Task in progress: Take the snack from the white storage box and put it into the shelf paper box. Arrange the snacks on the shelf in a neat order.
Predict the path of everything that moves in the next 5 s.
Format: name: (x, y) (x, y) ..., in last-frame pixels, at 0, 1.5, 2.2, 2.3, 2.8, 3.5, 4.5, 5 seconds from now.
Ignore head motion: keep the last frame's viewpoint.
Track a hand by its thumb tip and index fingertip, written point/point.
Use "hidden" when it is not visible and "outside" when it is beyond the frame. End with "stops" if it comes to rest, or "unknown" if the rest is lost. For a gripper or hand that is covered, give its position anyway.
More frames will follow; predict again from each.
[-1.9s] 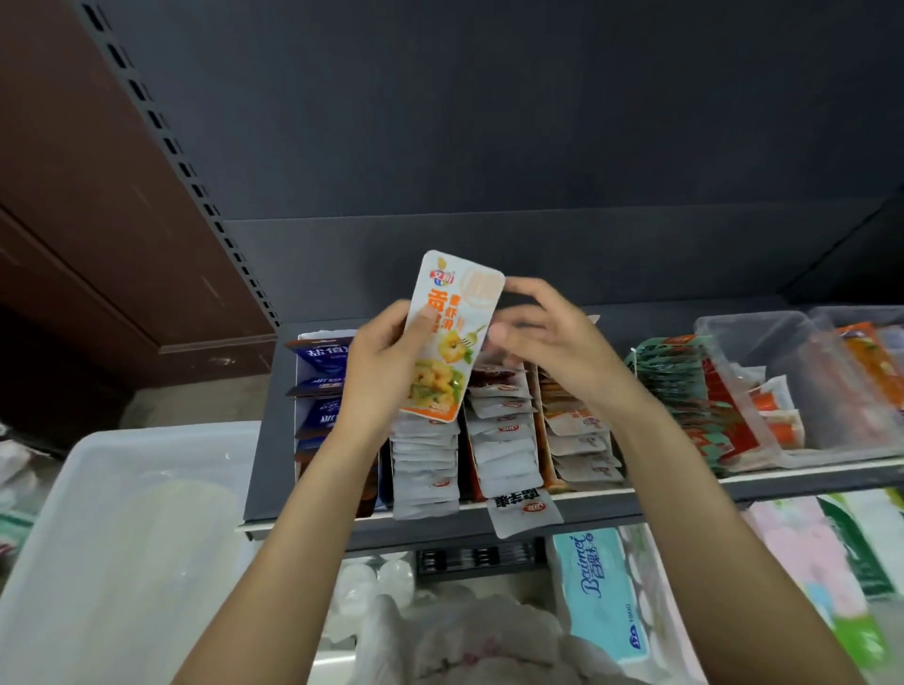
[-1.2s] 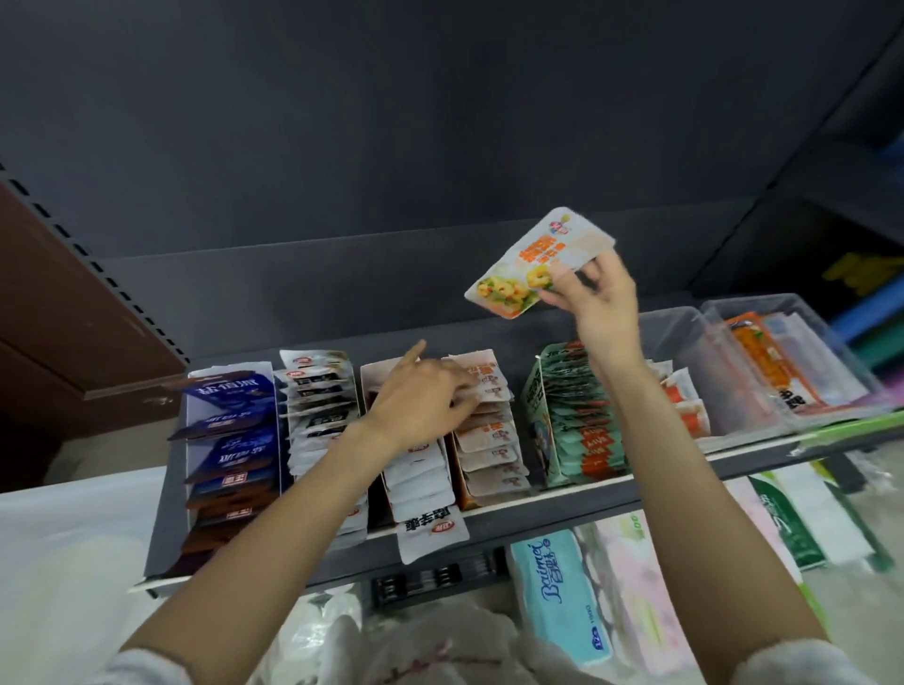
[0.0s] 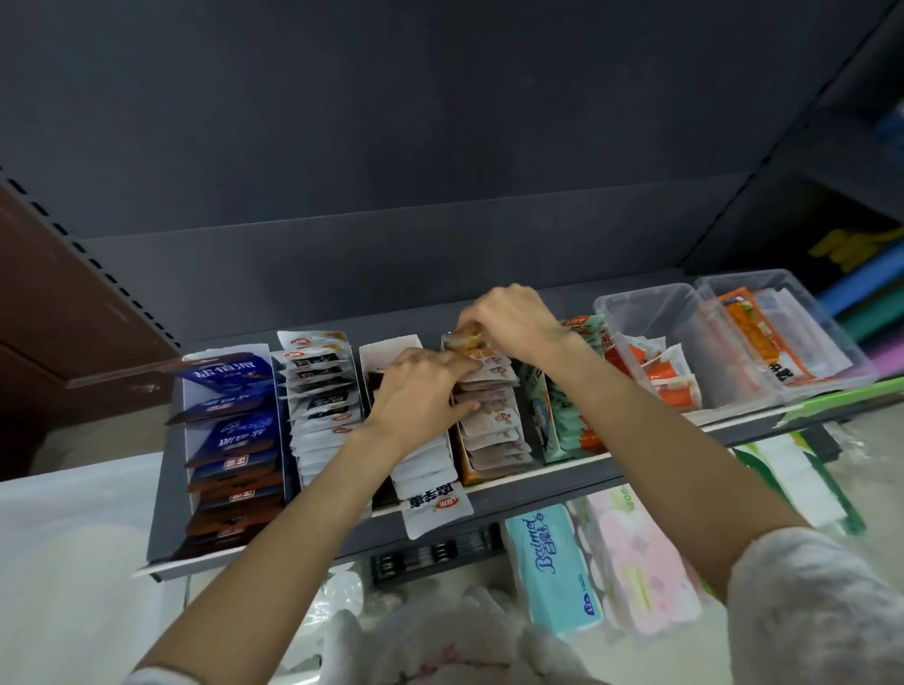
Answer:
bunch of green and orange snack packets: (572, 412) (611, 389) (606, 395) (604, 396) (606, 388) (617, 388) (599, 396) (598, 392)
left hand: (478, 391)/(478, 356) (572, 324)/(559, 313) (566, 409)/(574, 372) (562, 407)/(572, 379) (576, 375)/(583, 366) (625, 451)/(598, 407) (561, 408)/(563, 400) (562, 382)/(555, 371)
right hand: (483, 323)/(464, 326) (595, 349)/(573, 304) (581, 351)/(563, 326) (581, 354)/(566, 334) (573, 346)/(562, 341) (594, 384)/(566, 321) (580, 386)/(559, 331) (570, 371)/(550, 329)

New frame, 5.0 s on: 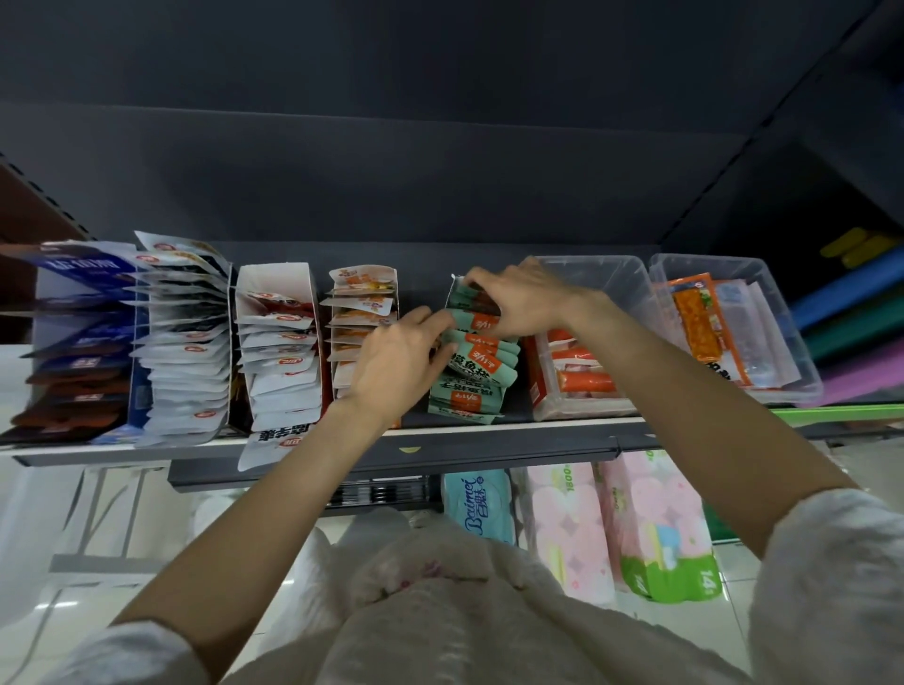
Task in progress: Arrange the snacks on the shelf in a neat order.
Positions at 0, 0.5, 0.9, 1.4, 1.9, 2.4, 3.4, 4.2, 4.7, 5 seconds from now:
bunch of green and orange snack packets: (476, 356) (471, 357) (473, 353) (477, 349) (478, 347) (475, 337) (475, 330) (473, 329) (474, 326) (475, 321)
left hand: (450, 341)/(446, 327) (457, 338)/(443, 310) (456, 408)/(472, 372) (460, 371)/(469, 365) (472, 394)/(478, 349) (460, 365)/(445, 306) (456, 329)/(436, 302) (431, 324)/(432, 303) (463, 339)/(441, 311) (460, 326)/(435, 298)
right hand: (473, 332)/(465, 283) (472, 365)/(462, 278) (477, 344)/(464, 276) (479, 343)/(465, 276) (477, 348)/(461, 284) (538, 316)/(548, 275) (473, 360)/(511, 319) (491, 352)/(519, 316) (468, 367)/(503, 319) (466, 344)/(517, 300)

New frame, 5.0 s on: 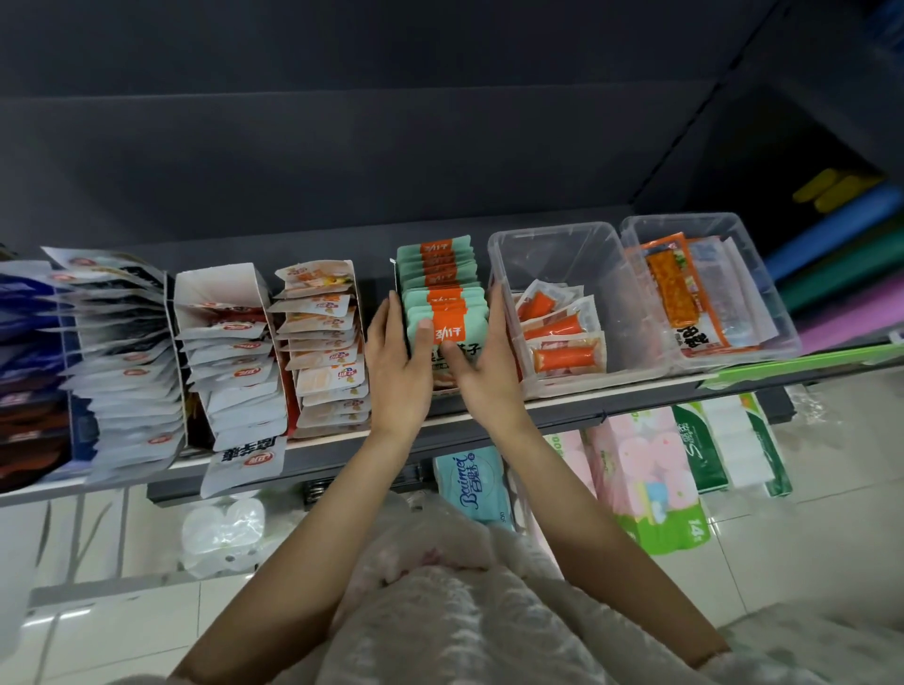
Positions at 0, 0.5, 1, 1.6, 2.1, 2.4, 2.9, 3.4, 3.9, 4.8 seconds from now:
bunch of green and orange snack packets: (442, 308) (438, 312) (442, 307) (446, 305) (448, 318) (449, 321) (438, 339) stops
left hand: (425, 316)/(397, 288) (431, 312)/(399, 274) (436, 300)/(394, 262) (444, 306)/(396, 261) (434, 291)/(393, 252) (434, 276)/(402, 231) (430, 284)/(425, 238) (240, 361)/(225, 330) (289, 373)/(270, 335) (299, 337)/(294, 319)
right hand: (433, 335)/(485, 282) (440, 335)/(476, 277) (447, 349)/(475, 291) (447, 338)/(478, 264) (456, 288)/(473, 243) (448, 290)/(464, 240) (505, 325)/(503, 279) (342, 353)/(326, 262) (310, 290)/(305, 271) (321, 313)/(293, 266)

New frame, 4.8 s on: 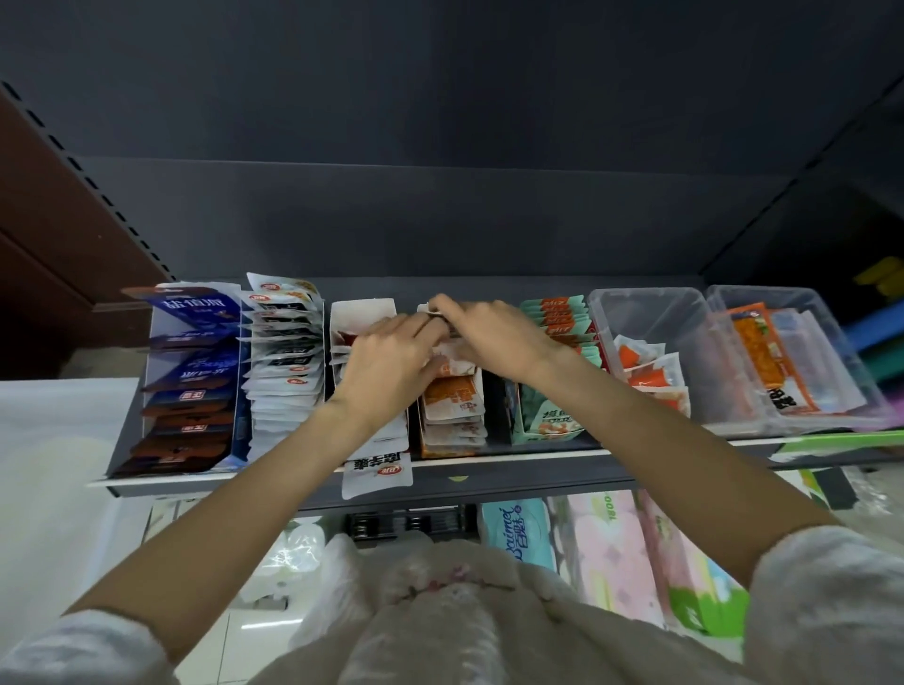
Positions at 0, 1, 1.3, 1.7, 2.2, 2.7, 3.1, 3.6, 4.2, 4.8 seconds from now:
bunch of white and orange snack packets: (452, 381) (453, 380) (454, 386) (453, 383) (454, 388) (452, 382) (451, 382) (450, 360) (453, 348) (451, 348)
left hand: (432, 364)/(433, 348) (428, 382)/(441, 379) (438, 371)/(429, 353) (467, 474)/(456, 408) (446, 429)/(445, 380) (439, 396)/(443, 379) (442, 392)/(436, 330) (490, 385)/(409, 333) (484, 383)/(417, 333) (455, 385)/(441, 349)
right hand: (451, 345)/(434, 303) (453, 335)/(435, 302) (454, 352)/(426, 328) (465, 351)/(421, 320) (446, 356)/(425, 323) (453, 331)/(445, 334) (453, 333)/(440, 307) (456, 320)/(465, 322) (471, 290)/(445, 255) (462, 380)/(463, 346)

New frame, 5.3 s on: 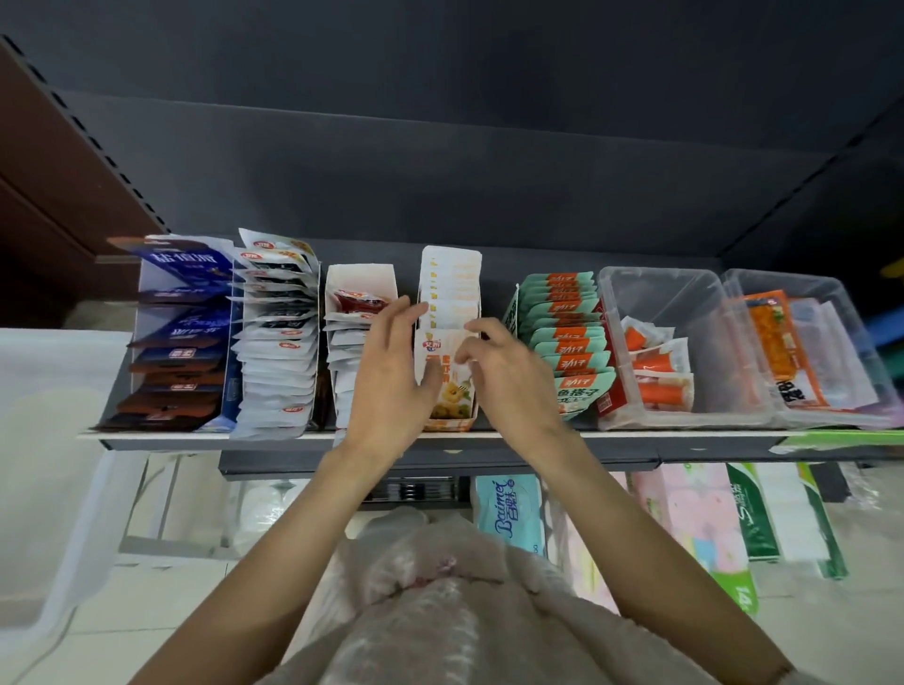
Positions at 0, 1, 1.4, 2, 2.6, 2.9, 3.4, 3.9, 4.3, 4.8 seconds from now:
bunch of white and orange snack packets: (448, 332) (451, 335) (453, 319) (450, 308) (450, 321) (451, 324) (451, 324) (450, 313) (449, 315) (464, 319)
left hand: (431, 354)/(422, 300) (433, 352)/(448, 320) (441, 350)/(438, 289) (435, 284)/(419, 258) (441, 281)/(421, 252) (439, 277)/(418, 247) (432, 273)/(412, 248) (439, 304)/(420, 280) (439, 314)/(423, 286) (456, 318)/(436, 291)
right hand: (473, 364)/(458, 359) (462, 304)/(458, 310) (486, 268)/(470, 237) (455, 305)/(481, 269) (459, 273)/(459, 235) (452, 283)/(457, 242) (466, 259)/(485, 234) (458, 336)/(484, 292) (452, 351)/(483, 297) (447, 352)/(495, 295)

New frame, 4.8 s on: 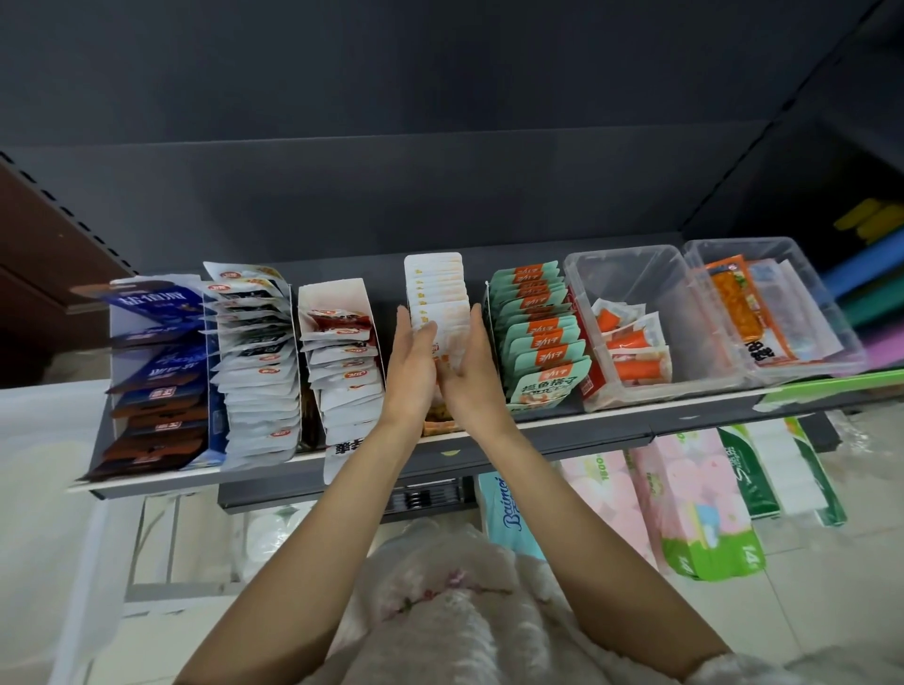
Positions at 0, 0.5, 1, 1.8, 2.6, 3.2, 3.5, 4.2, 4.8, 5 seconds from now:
bunch of white and orange snack packets: (439, 322) (434, 358) stops
bunch of white and red snack packets: (345, 381) (345, 381) (320, 390) (316, 383) (331, 384) (333, 376) (323, 380) stops
left hand: (429, 322)/(408, 299) (398, 359)/(385, 323) (317, 391)/(301, 364) (326, 370)/(320, 353) (313, 357)/(320, 345) (328, 416)/(333, 404) (304, 356)/(310, 357) (332, 425)/(357, 404) (327, 409)/(351, 378) (310, 412)/(357, 381)
right hand: (426, 356)/(466, 295) (434, 372)/(424, 324) (336, 369)/(320, 287) (334, 315)/(314, 287) (364, 347)/(318, 286) (343, 334)/(317, 289) (337, 358)/(319, 288) (346, 359)/(308, 292) stops

